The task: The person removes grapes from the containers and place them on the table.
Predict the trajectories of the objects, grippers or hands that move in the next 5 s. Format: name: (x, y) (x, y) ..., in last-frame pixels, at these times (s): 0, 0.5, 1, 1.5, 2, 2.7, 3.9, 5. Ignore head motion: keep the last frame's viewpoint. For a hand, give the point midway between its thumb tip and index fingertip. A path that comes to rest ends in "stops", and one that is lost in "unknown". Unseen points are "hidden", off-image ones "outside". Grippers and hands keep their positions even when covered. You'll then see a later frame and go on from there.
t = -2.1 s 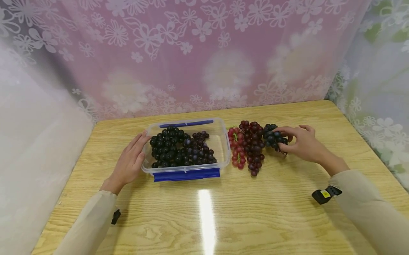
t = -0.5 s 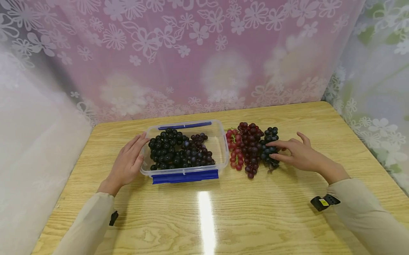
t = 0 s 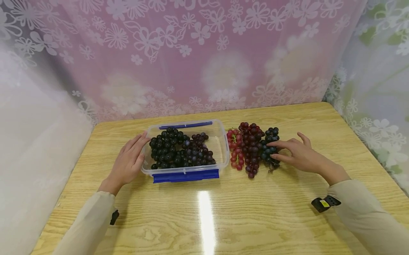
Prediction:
right hand: (273, 150) (274, 151) (276, 148) (280, 138) (275, 132) (256, 128) (217, 133) (196, 145)

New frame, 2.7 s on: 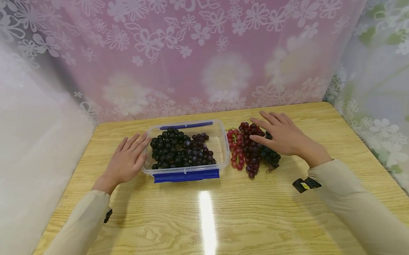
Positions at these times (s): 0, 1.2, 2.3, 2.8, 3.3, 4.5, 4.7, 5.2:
right hand: (256, 128) (217, 133) (197, 145) (195, 146) (196, 145) (196, 151) stops

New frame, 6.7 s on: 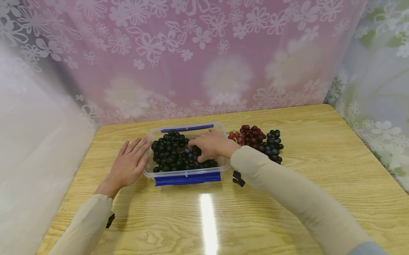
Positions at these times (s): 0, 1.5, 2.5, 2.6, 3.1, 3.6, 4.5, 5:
dark purple grape bunch: (196, 154) (207, 137) (249, 118) (257, 118) (284, 122) (299, 136) (293, 146) (294, 148)
right hand: (197, 155) (207, 129) (249, 110) (257, 109) (284, 111) (298, 126) (292, 135) (292, 136)

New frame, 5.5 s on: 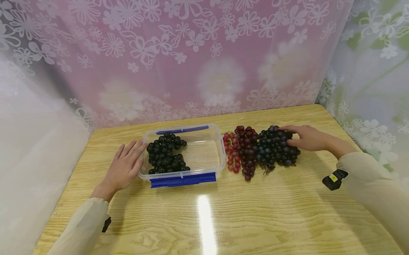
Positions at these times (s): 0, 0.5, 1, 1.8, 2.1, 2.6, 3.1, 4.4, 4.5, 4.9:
right hand: (285, 135) (287, 123) (277, 118) (243, 117) (230, 118) (206, 126) (185, 138) (166, 154) stops

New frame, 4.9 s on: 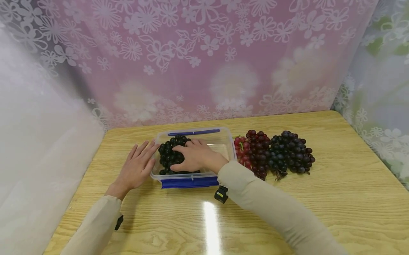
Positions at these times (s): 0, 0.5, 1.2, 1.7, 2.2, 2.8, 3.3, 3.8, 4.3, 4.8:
large black grape bunch: (177, 156) (177, 156) (177, 155) (177, 156) (177, 156) (176, 156) (177, 156) (178, 156) (181, 152) (190, 146)
right hand: (176, 157) (175, 157) (174, 157) (174, 155) (175, 156) (176, 158) (179, 156) (183, 151) (186, 142) (191, 131)

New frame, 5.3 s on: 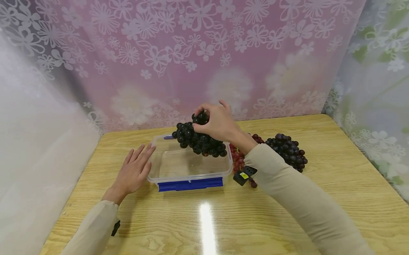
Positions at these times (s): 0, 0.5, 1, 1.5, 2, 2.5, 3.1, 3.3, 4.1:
large black grape bunch: (199, 137) (211, 123) (233, 113) (268, 105) (303, 107) (314, 122) (312, 143) (310, 144) (308, 144)
right hand: (199, 121) (212, 107) (237, 96) (274, 88) (308, 92) (320, 108) (321, 136) (318, 140) (317, 141)

